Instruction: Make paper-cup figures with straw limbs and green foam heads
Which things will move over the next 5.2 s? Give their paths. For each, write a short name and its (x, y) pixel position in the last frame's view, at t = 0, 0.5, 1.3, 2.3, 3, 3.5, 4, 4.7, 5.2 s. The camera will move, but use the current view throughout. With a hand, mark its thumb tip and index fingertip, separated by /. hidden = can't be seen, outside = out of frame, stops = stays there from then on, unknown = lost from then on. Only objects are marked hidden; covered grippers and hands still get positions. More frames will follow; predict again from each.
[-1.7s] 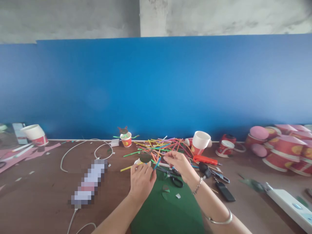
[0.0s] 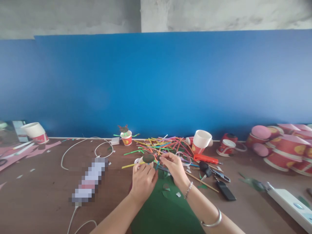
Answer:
left hand: (155, 169)/(154, 175) (156, 171)/(154, 176) (156, 171)/(154, 176) (153, 169)/(153, 166) (153, 170)/(153, 169) (153, 167)/(151, 168) (152, 169)/(151, 171) (152, 168)/(152, 170) (152, 168)/(150, 162)
right hand: (159, 157)/(161, 159) (159, 157)/(161, 156) (158, 159)/(159, 164) (157, 164)/(156, 150) (156, 162)/(160, 167) (159, 156)/(156, 160) unknown

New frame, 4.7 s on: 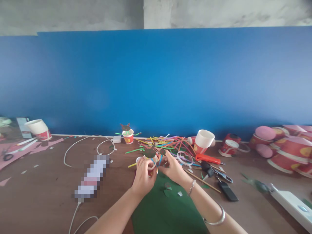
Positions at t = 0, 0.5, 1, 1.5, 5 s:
red paper-cup figure with straw arms and green foam head: (151, 166) (152, 166) (153, 167) (155, 169) (161, 175)
left hand: (153, 167)/(154, 169) (154, 167)/(152, 161) (155, 168)/(154, 160) (157, 171)/(155, 160) (146, 159)/(147, 163)
right hand: (158, 167)/(162, 160) (160, 166)/(160, 157) (167, 151)/(163, 157) (163, 154)/(164, 162) (157, 173)/(156, 161)

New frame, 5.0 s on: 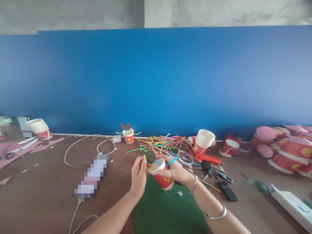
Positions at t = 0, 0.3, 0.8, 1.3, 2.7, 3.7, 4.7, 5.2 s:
red paper-cup figure with straw arms and green foam head: (161, 174) (162, 172) (162, 182) (160, 184) (151, 175) (149, 165) stops
small dark green foam piece: (167, 185) (167, 185) (167, 185) (167, 185) (167, 185) (163, 167) (154, 166) (157, 164)
left hand: (146, 159)/(147, 163) (146, 159)/(148, 161) (153, 163)/(154, 162) (152, 162)/(153, 164) (142, 155)/(141, 154) (163, 177)/(166, 169) (153, 171)/(155, 162) (156, 173)/(159, 162)
right hand: (157, 173)/(156, 160) (159, 168)/(155, 157) (157, 162)/(155, 158) (161, 157)/(159, 165) (168, 170)/(166, 176) (162, 174)/(157, 162) (162, 164)/(164, 169) (160, 164)/(163, 169)

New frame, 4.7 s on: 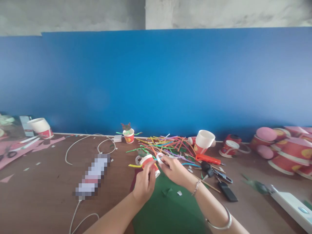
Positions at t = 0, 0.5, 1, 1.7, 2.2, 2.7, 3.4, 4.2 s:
small white glue bottle: (160, 159) (159, 157) (160, 158) (174, 161) (174, 161) (174, 161) hidden hidden
left hand: (153, 171)/(155, 161) (156, 173)/(159, 161) (157, 175)/(161, 166) (154, 169)/(156, 171) (154, 170)/(156, 163) (155, 169)/(156, 171) (154, 176)/(156, 180) (150, 164)/(155, 169)
right hand: (162, 164)/(164, 169) (160, 164)/(163, 169) (163, 167)/(162, 170) (161, 171)/(158, 177) (162, 167)/(161, 174) (162, 168)/(158, 172) (167, 168)/(163, 171) (159, 166)/(157, 170)

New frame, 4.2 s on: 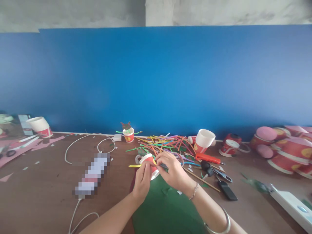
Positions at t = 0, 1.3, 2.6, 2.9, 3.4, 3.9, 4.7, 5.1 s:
left hand: (150, 163)/(155, 168) (154, 167)/(155, 172) (154, 167)/(154, 173) (155, 167)/(156, 176) (156, 168)/(156, 175) (155, 168)/(155, 172) (158, 171)/(157, 177) (157, 172)/(157, 178)
right hand: (159, 165)/(157, 169) (162, 166)/(161, 158) (161, 163)/(157, 160) (159, 166)/(160, 175) (157, 163)/(163, 173) (159, 164)/(156, 168) (162, 169)/(159, 175) (162, 168)/(159, 176)

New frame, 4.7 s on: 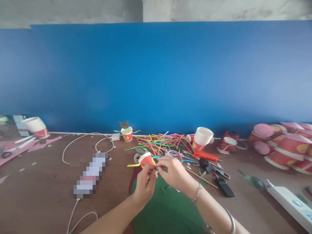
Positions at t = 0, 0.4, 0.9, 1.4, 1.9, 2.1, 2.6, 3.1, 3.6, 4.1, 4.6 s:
right hand: (160, 167)/(157, 174) (160, 167)/(157, 175) (158, 167)/(156, 171) (160, 164)/(158, 168) (160, 164)/(157, 168) (160, 164)/(157, 169) (160, 166)/(160, 174) (161, 166)/(160, 171) (168, 166)/(160, 166) (158, 168)/(155, 169) (159, 165)/(158, 170)

